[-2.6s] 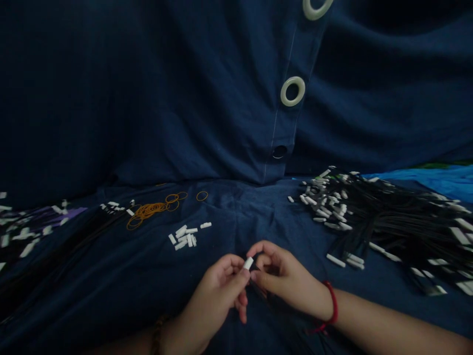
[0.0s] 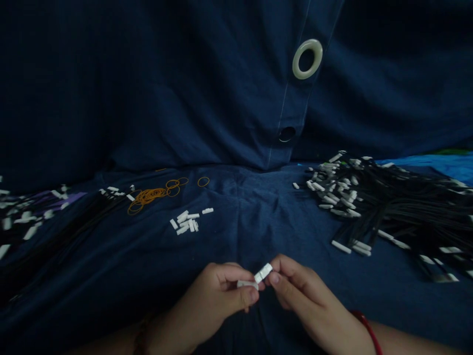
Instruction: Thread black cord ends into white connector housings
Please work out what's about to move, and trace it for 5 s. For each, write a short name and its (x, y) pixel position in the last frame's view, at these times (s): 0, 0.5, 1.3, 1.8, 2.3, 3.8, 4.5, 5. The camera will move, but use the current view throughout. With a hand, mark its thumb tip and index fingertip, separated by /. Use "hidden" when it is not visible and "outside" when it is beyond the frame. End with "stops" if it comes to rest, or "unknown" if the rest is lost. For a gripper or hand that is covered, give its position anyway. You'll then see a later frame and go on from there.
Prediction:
black cord bundle with white connectors: (260, 276) (263, 290) (266, 293) (264, 282) (262, 277) (262, 282) (257, 278) (265, 284)
left hand: (264, 291)/(265, 304) (270, 301)/(265, 291) (263, 286)/(266, 291) (251, 276)/(256, 279) (248, 265)/(253, 268) (248, 266)/(252, 267) (244, 256)/(248, 261) (253, 275)/(258, 277)
right hand: (267, 272)/(265, 294) (278, 285)/(266, 275) (275, 297)/(265, 293) (293, 327)/(284, 317) (275, 323)/(278, 317) outside/(240, 335) unknown

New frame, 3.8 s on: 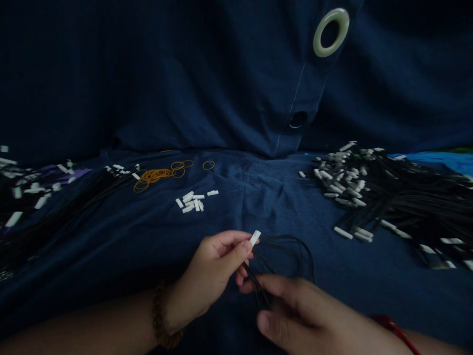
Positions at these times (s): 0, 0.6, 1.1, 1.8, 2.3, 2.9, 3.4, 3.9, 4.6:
left hand: (253, 241)/(256, 243) (250, 232)/(252, 238) (258, 249)/(262, 252) (258, 247)/(261, 256) (255, 245)/(259, 255) (259, 247)/(261, 260) (265, 255)/(266, 271) (263, 251)/(264, 268) (265, 252)/(268, 267)

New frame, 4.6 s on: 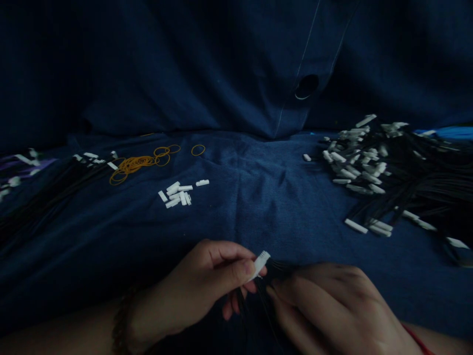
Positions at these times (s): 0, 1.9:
left hand: (261, 262)/(266, 277) (253, 255)/(258, 263)
right hand: (289, 293)/(273, 302) outside

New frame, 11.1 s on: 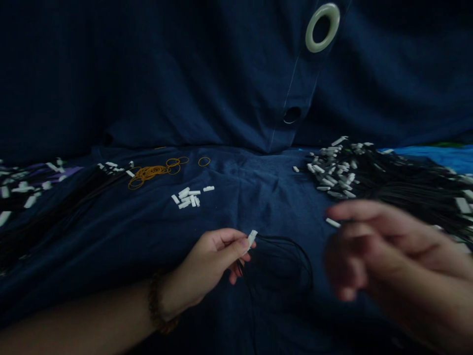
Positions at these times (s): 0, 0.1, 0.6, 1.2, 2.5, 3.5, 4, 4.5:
black cord bundle with white connectors: (265, 254) (261, 252) (262, 256) (262, 258) (263, 261) (258, 244) (263, 252) (266, 251)
left hand: (253, 240)/(255, 249) (254, 242)/(256, 252) (256, 247)/(258, 257) (257, 246)/(257, 258) (262, 255)/(261, 266) (251, 237)/(253, 245) (257, 247)/(258, 254) (259, 251)/(260, 256)
right hand: (316, 247)/(299, 246) (286, 258)/(283, 266) (274, 269)/(280, 289) (275, 271)/(284, 291) (266, 265)/(267, 287) (286, 262)/(278, 263) (262, 292)/(245, 284) (260, 283)/(249, 294)

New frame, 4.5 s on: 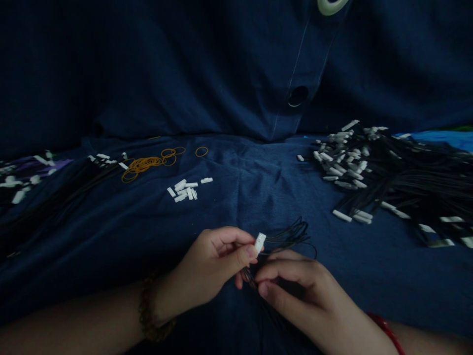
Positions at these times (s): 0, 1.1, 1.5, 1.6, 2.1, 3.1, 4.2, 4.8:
black cord bundle with white connectors: (268, 248) (268, 251) (271, 258) (266, 260) (266, 259) (267, 260) (265, 261) (273, 261)
left hand: (260, 248)/(262, 253) (255, 239)/(255, 247) (260, 248)/(260, 256) (262, 252)/(263, 260) (261, 250)/(264, 261) (264, 253)/(263, 263) (265, 258)/(264, 267) (262, 248)/(261, 257)

